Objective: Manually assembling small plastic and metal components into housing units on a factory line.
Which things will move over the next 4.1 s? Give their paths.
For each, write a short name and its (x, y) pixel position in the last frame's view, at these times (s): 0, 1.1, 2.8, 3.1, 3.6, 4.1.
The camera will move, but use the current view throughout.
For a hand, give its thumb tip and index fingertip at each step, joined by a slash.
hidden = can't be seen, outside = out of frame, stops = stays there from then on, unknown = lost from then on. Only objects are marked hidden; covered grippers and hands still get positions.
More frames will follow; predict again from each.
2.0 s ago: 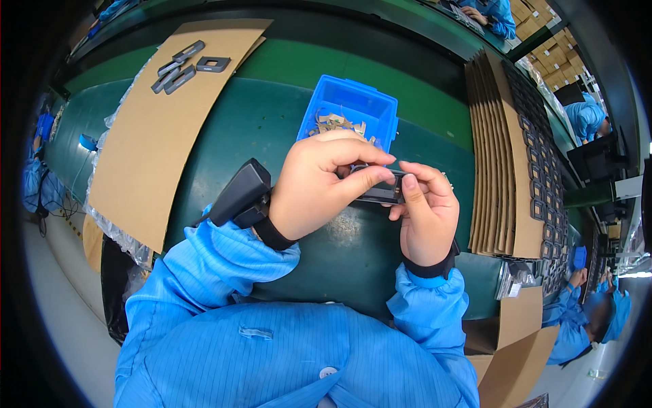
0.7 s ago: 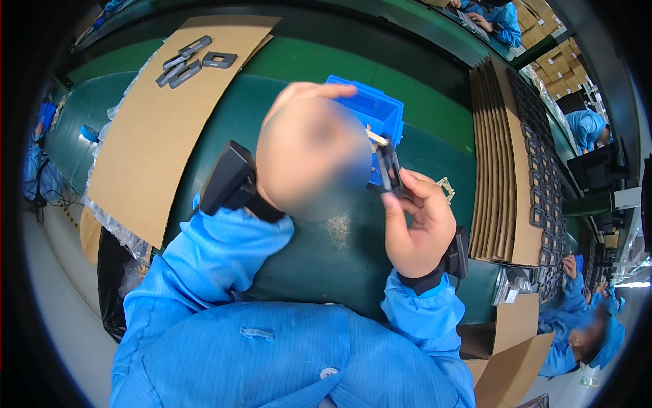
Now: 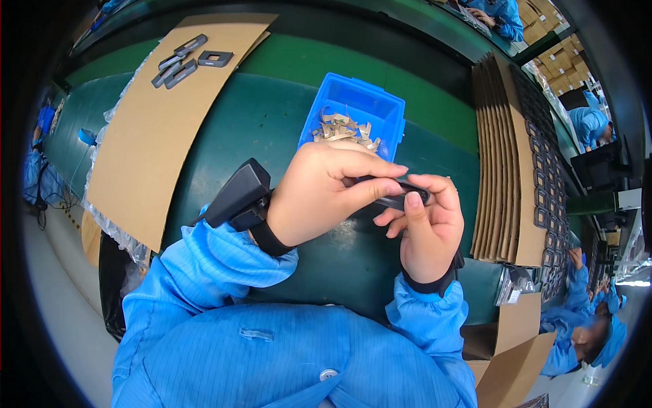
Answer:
gray plastic housing with window: (397, 193) (387, 211) (539, 239) stops
gray plastic housing with window: (181, 74) (181, 74) (181, 74) (181, 74) (217, 150) (282, 251)
gray plastic housing with window: (215, 59) (215, 59) (215, 59) (215, 59) (210, 96) hidden
gray plastic housing with window: (191, 45) (191, 45) (191, 45) (191, 45) (195, 68) (276, 197)
gray plastic housing with window: (170, 61) (170, 61) (170, 61) (180, 81) (210, 132) (249, 188)
left hand: (387, 188)/(400, 169) (380, 203)/(388, 187) (290, 145)/(285, 121) (190, 45)/(183, 32) (212, 89)/(201, 64) (279, 247)/(281, 194)
right hand: (409, 192)/(410, 177) (419, 187)/(396, 190) (537, 264)/(541, 257) (459, 264)/(461, 261) (388, 239)/(391, 238) outside

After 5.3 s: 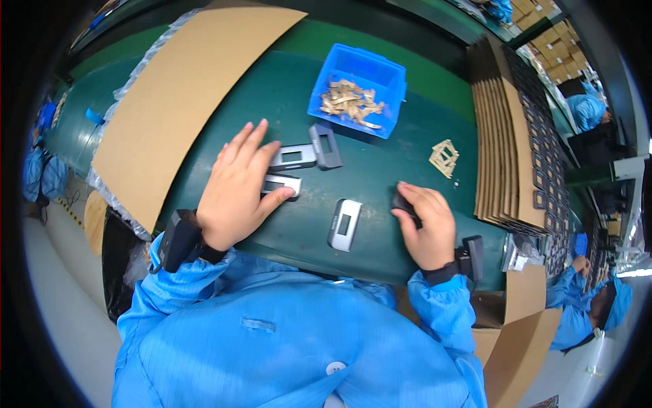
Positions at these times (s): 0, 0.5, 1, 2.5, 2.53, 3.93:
gray plastic housing with window: (280, 187) (270, 176) stops
rectangular adhesive frame with paper backing: (444, 158) (445, 154) (445, 156) (406, 127) (407, 127) (408, 134)
left hand: (285, 194)/(288, 145) (347, 216)/(363, 181) (402, 116)/(407, 116) (362, 111)/(361, 105) (352, 101)/(352, 95) (387, 153)/(406, 133)
right hand: (396, 213)/(400, 190) (443, 167)/(453, 147) (440, 167)/(453, 153) (417, 147)/(420, 144) (423, 145)/(424, 143) (420, 144)/(408, 133)

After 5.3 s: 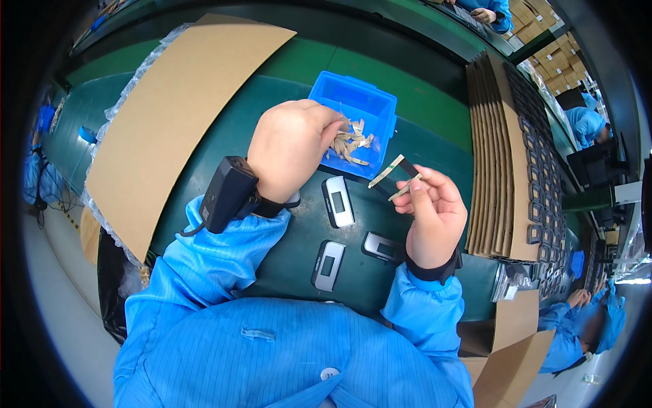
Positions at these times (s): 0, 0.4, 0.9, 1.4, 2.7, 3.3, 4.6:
rectangular adhesive frame with paper backing: (394, 177) (412, 157) (412, 241) (353, 276) (377, 266) (326, 273) (330, 275)
left hand: (332, 125)/(335, 117) (336, 125)/(340, 114) (332, 118)/(346, 106) (343, 277)/(352, 252) (302, 269)/(307, 243) (305, 294)/(319, 267) (315, 252)/(316, 249)
right hand: (413, 182)/(413, 171) (420, 180)/(424, 173) (412, 251)/(416, 241) (372, 301)/(380, 285) (379, 286)/(396, 265) (340, 288)/(346, 266) (350, 266)/(357, 274)

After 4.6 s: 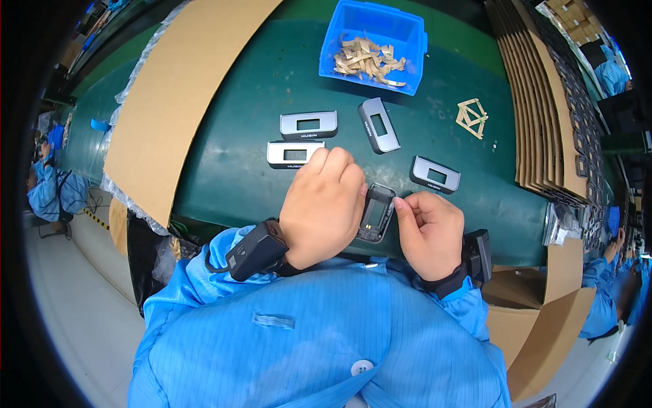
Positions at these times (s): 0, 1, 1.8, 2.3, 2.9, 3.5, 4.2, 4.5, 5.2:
gray plastic housing with window: (375, 213) (404, 182) (423, 83) (423, 82) (424, 97) (452, 114) (435, 98) (447, 95) (446, 92)
left hand: (357, 187)/(358, 184) (405, 164)/(414, 149) (401, 70)/(392, 51) (400, 67)/(399, 60) (423, 85)/(431, 63) (440, 119)/(450, 89) (419, 89)/(420, 82) (429, 90)/(426, 74) (429, 100)/(434, 68)
right hand: (397, 201)/(405, 211) (413, 168)/(398, 134) (429, 111)/(433, 87) (423, 120)/(432, 83) (454, 96)/(439, 85) (453, 115)/(453, 106) (448, 101)/(447, 79) (448, 101)/(461, 75) (447, 99)/(445, 81)

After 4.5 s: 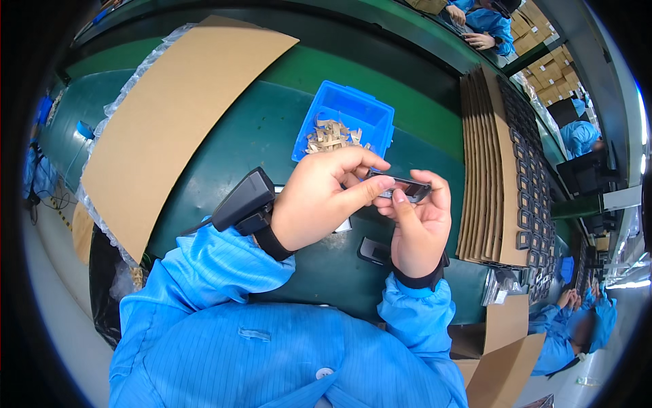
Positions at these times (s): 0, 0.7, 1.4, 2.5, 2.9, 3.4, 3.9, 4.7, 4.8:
gray plastic housing with window: (398, 188) (398, 186) (378, 187) (383, 172) (386, 169) (381, 172) stops
left hand: (382, 186)/(383, 168) (380, 194)/(391, 166) (367, 179)/(370, 170) (327, 131)/(327, 122) (334, 139)/(343, 132) (377, 195)/(380, 184) (377, 199)/(380, 187) (377, 191)/(377, 182) (376, 190)/(376, 181)
right hand: (398, 193)/(415, 169) (397, 192)/(400, 174) (383, 202)/(391, 170) (380, 205)/(398, 170) (382, 201)/(400, 166) (375, 209)/(393, 175) (374, 209)/(389, 181) (377, 204)/(390, 176) (377, 204)/(389, 176)

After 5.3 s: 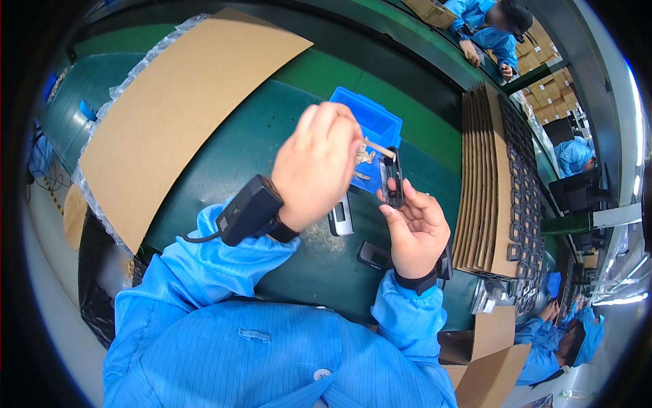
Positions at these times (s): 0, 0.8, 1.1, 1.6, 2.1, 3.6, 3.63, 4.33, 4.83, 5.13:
gray plastic housing with window: (391, 178) (393, 208) (396, 216) (390, 215) (449, 247) (515, 269) stops
gray plastic housing with window: (269, 191) (269, 191) (269, 191) (269, 191) hidden (279, 227) (280, 228) (320, 255) (321, 262) (321, 262)
rectangular adhesive frame with paper backing: hidden hidden hidden hidden (420, 207) (420, 207) (420, 207) (416, 198) (406, 185) (395, 193)
left hand: (354, 147)/(356, 140) (383, 206)/(398, 186) (384, 209)/(399, 196) (381, 204)/(380, 199) (375, 218)/(384, 204) (264, 240)/(281, 218) (266, 240)/(285, 220) (299, 276)/(310, 266) (397, 197)/(395, 188) (389, 205)/(388, 193)
right hand: (383, 209)/(399, 181) (401, 204)/(397, 195) (406, 208)/(401, 200) (404, 197)/(402, 199) (441, 268)/(444, 261) (414, 240)/(423, 225) (424, 230)/(431, 217) (418, 201)/(428, 197) (397, 191)/(408, 181) (389, 198)/(398, 184)

